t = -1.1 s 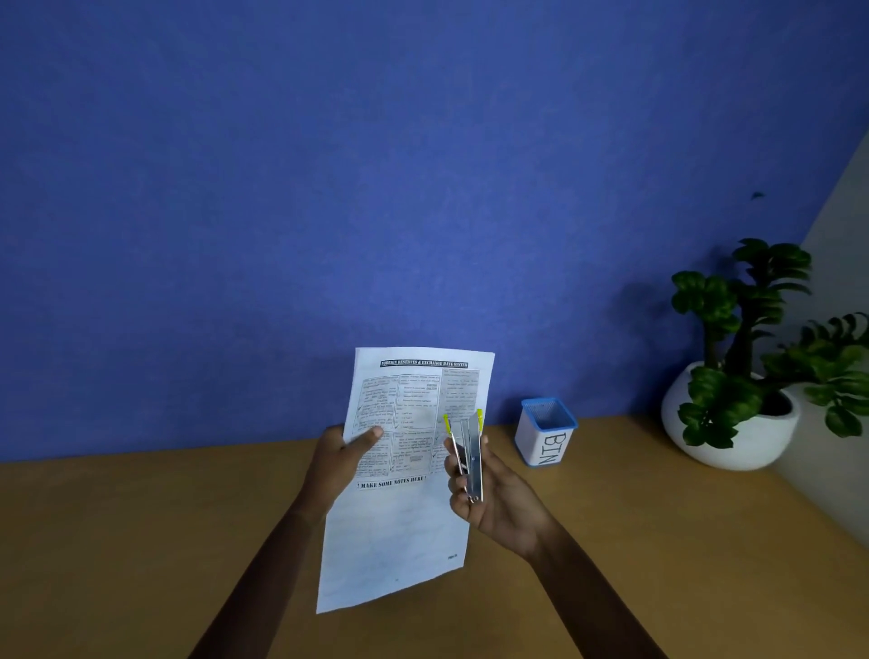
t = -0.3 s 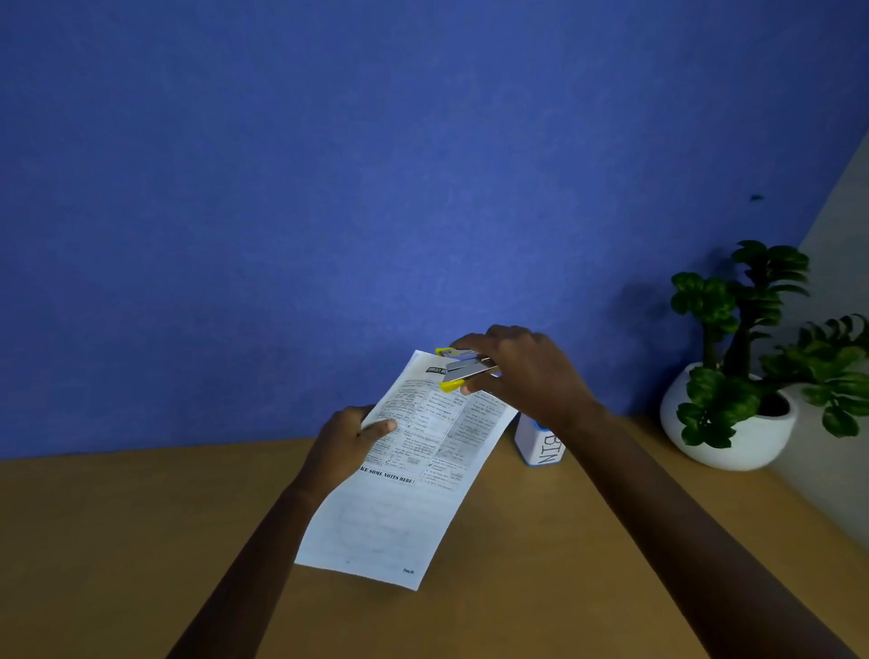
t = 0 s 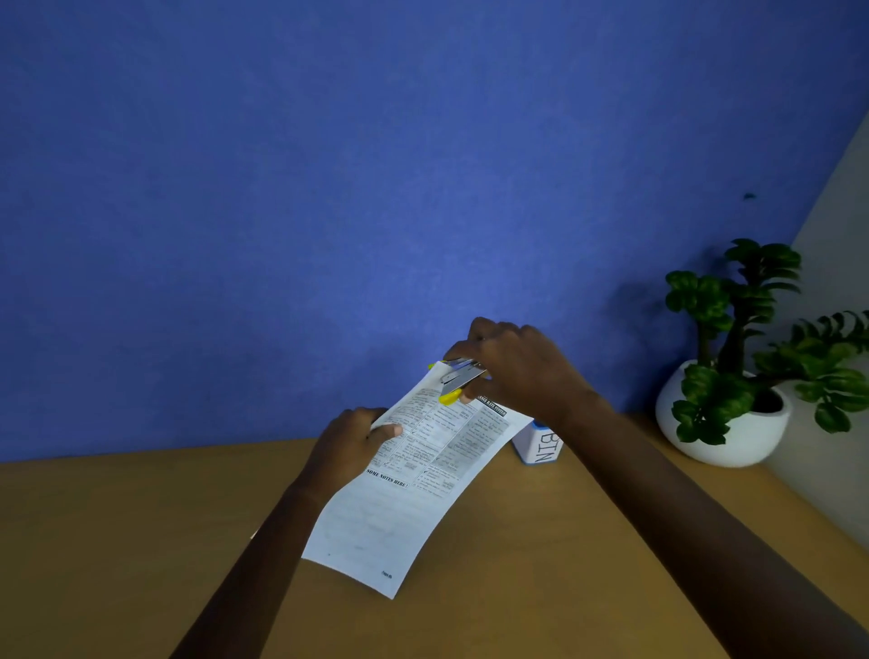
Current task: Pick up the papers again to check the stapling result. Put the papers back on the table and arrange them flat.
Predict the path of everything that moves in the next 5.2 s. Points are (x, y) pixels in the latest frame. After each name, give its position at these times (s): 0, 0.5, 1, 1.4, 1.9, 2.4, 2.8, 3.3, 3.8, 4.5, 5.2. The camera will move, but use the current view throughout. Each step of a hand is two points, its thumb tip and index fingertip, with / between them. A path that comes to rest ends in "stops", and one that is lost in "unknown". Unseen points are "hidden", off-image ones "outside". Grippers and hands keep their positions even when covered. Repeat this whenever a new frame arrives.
printed white paper sheets: (403, 478) (403, 481) (419, 487) (404, 471) (412, 465) (417, 468) (413, 471) (405, 474) (411, 485) (400, 515) (400, 513)
blue and yellow stapler: (464, 378) (458, 377) (453, 379) (480, 366) (520, 515) (520, 538) (523, 542) (528, 550) (528, 550) (528, 550) (508, 531)
left hand: (397, 421)/(394, 407) (404, 421)/(397, 406) (411, 429)/(402, 412) (384, 419)/(381, 410) (370, 427)/(368, 407) (374, 432)/(375, 404) (370, 431)/(369, 405) (360, 431)/(356, 415) (337, 523)/(349, 515) (329, 545)/(336, 534) (320, 545)/(327, 519)
right hand: (451, 386)/(436, 347) (449, 372)/(434, 347) (451, 370)/(445, 358) (471, 378)/(477, 348) (510, 514)/(527, 504) (511, 532)/(527, 527) (503, 488)/(491, 510) (472, 496)/(465, 489) (469, 511)/(469, 503) (462, 525)/(463, 515) (510, 528)/(522, 508)

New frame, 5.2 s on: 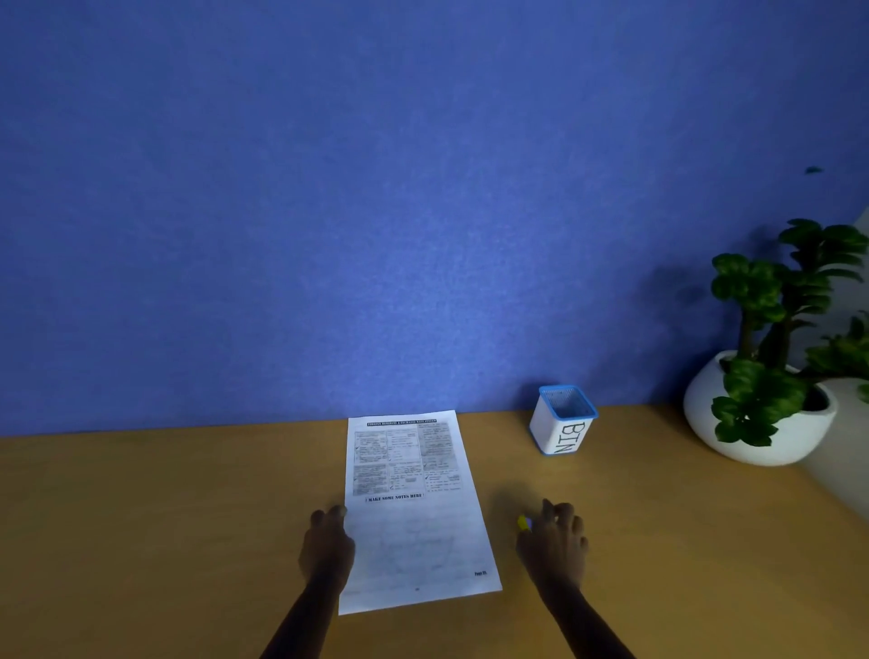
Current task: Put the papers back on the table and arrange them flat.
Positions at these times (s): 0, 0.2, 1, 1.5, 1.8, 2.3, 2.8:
blue and yellow stapler: (531, 530) (539, 534) (487, 459) (482, 453) (483, 463) stops
left hand: (333, 532)/(340, 505) (337, 533)/(342, 506) (385, 480)/(371, 508) (390, 494)/(374, 469) (396, 499)/(375, 464) (422, 511)/(400, 535) (422, 519)/(403, 539)
right hand: (530, 523)/(543, 502) (534, 532)/(548, 518) (484, 458)/(498, 454) (473, 456)/(491, 446) (471, 467)/(490, 443) (444, 519)/(468, 482) (453, 531)/(472, 489)

